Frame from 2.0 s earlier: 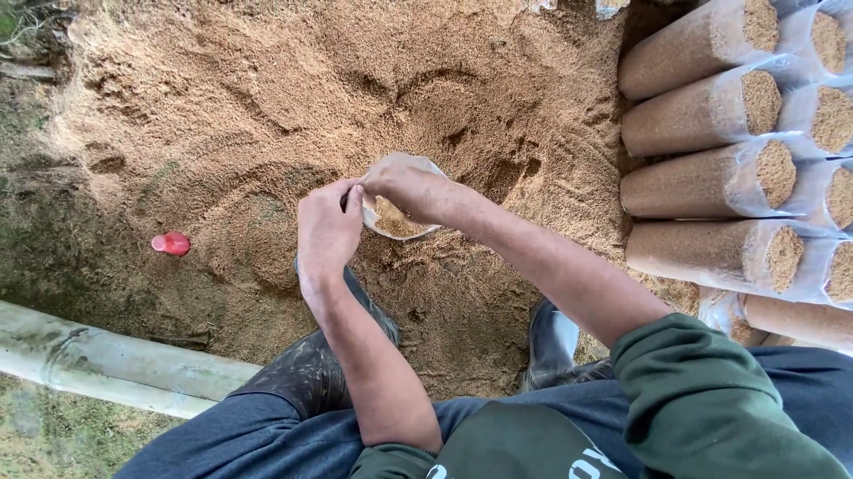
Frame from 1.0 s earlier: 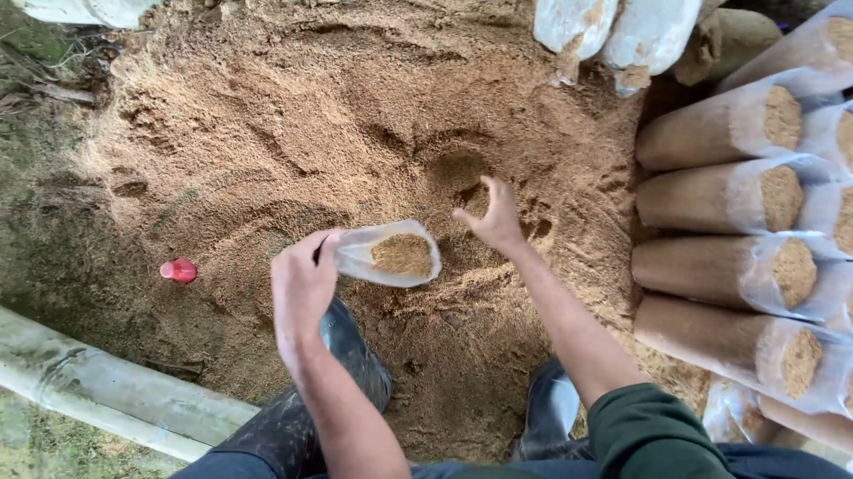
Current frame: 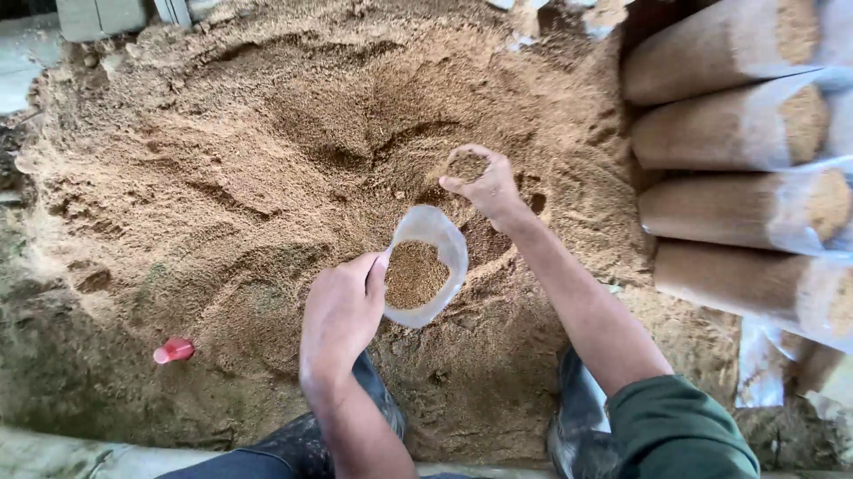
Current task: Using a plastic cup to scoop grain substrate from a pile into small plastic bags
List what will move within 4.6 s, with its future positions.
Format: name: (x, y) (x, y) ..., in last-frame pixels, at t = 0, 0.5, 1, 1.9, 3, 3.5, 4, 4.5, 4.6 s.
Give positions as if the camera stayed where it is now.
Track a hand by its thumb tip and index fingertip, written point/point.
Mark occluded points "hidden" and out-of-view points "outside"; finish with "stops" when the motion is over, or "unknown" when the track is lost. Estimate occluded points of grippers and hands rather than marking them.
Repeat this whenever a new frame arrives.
clear plastic bag of grain substrate: (421, 269) (398, 319) (384, 331) (387, 338) (385, 326) (382, 310) (392, 299) stops
left hand: (378, 261)/(395, 265) (355, 278)/(377, 301) (353, 302)/(364, 325) (352, 338)/(372, 336) (328, 329)/(348, 309) (319, 313)/(337, 300) (334, 295)/(344, 279) (337, 294)/(350, 283) (335, 301)/(351, 289)
right hand: (440, 193)/(448, 167) (367, 318)/(358, 280) (402, 305)/(372, 287) (384, 318)/(374, 324) (367, 282)/(355, 281) (444, 276)/(489, 231) (430, 215)/(414, 170) (447, 213)/(449, 169) (416, 234)/(423, 183)

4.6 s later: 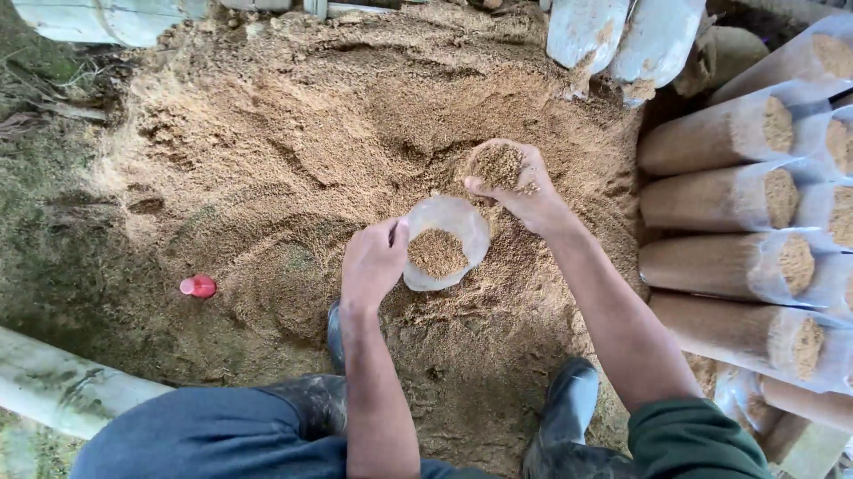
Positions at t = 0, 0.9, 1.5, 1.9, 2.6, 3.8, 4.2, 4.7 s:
clear plastic bag of grain substrate: (443, 245) (434, 273) (443, 299) (437, 290) (436, 285) (446, 264) (446, 250) (446, 249)
left hand: (405, 232)/(411, 235) (406, 251)/(416, 259) (413, 296)/(416, 317) (407, 293)/(411, 321) (408, 288)/(421, 285) (408, 255)/(420, 244) (398, 232)/(409, 223) (405, 231)/(411, 206)
right hand: (481, 195)/(495, 157) (444, 272)/(438, 257) (446, 287)/(439, 288) (446, 288)/(438, 292) (434, 294)/(433, 288) (474, 160)/(471, 162) (405, 219)/(430, 162) (456, 207)/(459, 189)

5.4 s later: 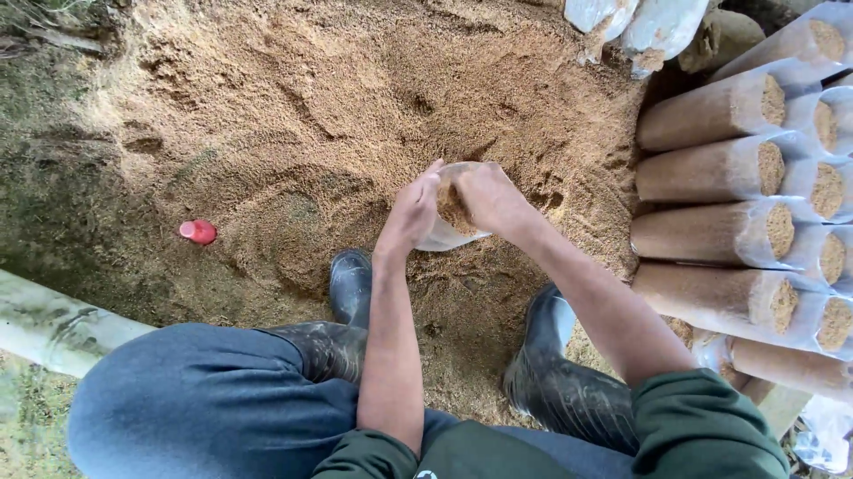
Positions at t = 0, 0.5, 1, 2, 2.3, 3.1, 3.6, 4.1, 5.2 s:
clear plastic bag of grain substrate: (454, 213) (459, 214) (465, 203) (470, 159) (474, 174) (452, 204) (458, 197) (461, 186) (476, 191)
left hand: (435, 176)/(446, 160) (435, 184)/(447, 168) (436, 187)/(445, 160) (437, 139)/(458, 132) (441, 150)/(449, 136) (432, 161)/(441, 150) (372, 124)/(391, 120) (162, 70)/(132, 70) (427, 117)/(443, 146)
right hand: (470, 207)/(457, 198) (448, 209)/(452, 206) (483, 117)/(477, 118) (424, 190)/(400, 178) (454, 180)/(443, 165) (461, 199)/(443, 182) (436, 219)/(440, 200) (446, 223)/(437, 197) (448, 217)/(441, 204)

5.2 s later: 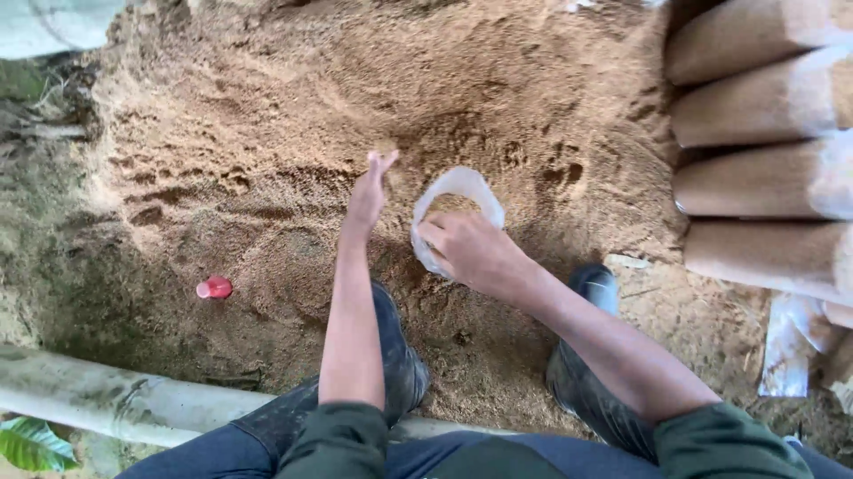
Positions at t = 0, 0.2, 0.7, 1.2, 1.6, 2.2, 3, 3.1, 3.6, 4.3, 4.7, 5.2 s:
clear plastic bag of grain substrate: (457, 213) (458, 216) (465, 217) (470, 217) (461, 225) (443, 245) (439, 230) (430, 231) (447, 222) (446, 227) (431, 244) (430, 245)
left hand: (381, 149)/(412, 169) (398, 176)/(424, 174) (444, 198)/(434, 196) (430, 202)/(440, 195) (424, 210)/(433, 208) (413, 220)/(441, 234) (386, 212)/(395, 210) (381, 212)/(389, 205) (398, 206)/(411, 201) (401, 211)/(409, 195) (395, 221)/(411, 198) (398, 213)/(418, 199)
right hand: (430, 250)/(422, 234) (437, 247)/(424, 238) (489, 147)/(485, 114) (453, 174)/(450, 158) (470, 184)/(471, 155) (451, 248)/(421, 218) (539, 153)/(525, 142) (521, 188)/(524, 152) (473, 215)/(448, 170) (477, 165)/(481, 140) (420, 243)/(387, 219) (443, 230)/(413, 220)

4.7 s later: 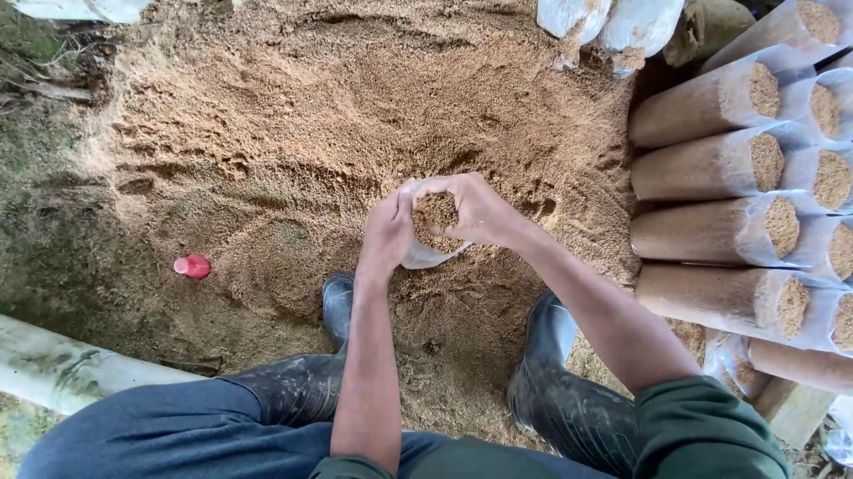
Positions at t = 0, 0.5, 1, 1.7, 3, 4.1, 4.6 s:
clear plastic bag of grain substrate: (435, 230) (432, 234) (437, 234) (444, 224) (445, 215) (437, 229) (437, 225)
right hand: (430, 222)/(405, 198) (444, 224)/(418, 212) (432, 221)/(425, 217) (481, 165)/(463, 163) (464, 161)/(467, 132) (432, 199)/(424, 194) (435, 200)/(454, 151)

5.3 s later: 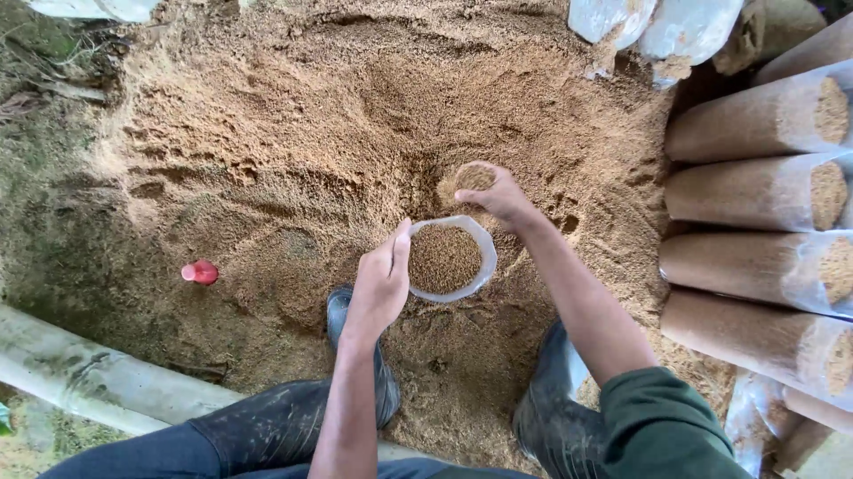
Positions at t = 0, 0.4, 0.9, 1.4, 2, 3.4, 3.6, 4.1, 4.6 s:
clear plastic bag of grain substrate: (448, 258) (440, 262) (430, 270) (429, 272) (446, 262) (440, 258) (428, 272) (426, 273) (455, 288)
left hand: (402, 235)/(408, 218) (399, 240)/(416, 227) (402, 241)/(421, 228) (398, 242)/(421, 234) (393, 233)/(403, 226) (397, 237)/(410, 226) (396, 237)/(412, 227) (394, 245)/(415, 242) (411, 280)/(424, 262)
right hand: (457, 201)/(461, 174) (442, 250)/(434, 220) (455, 269)/(417, 243) (422, 271)/(411, 251) (492, 219)/(517, 196) (453, 250)/(428, 214) (436, 277)/(398, 245) (402, 290)/(397, 257) (405, 219)/(386, 166)

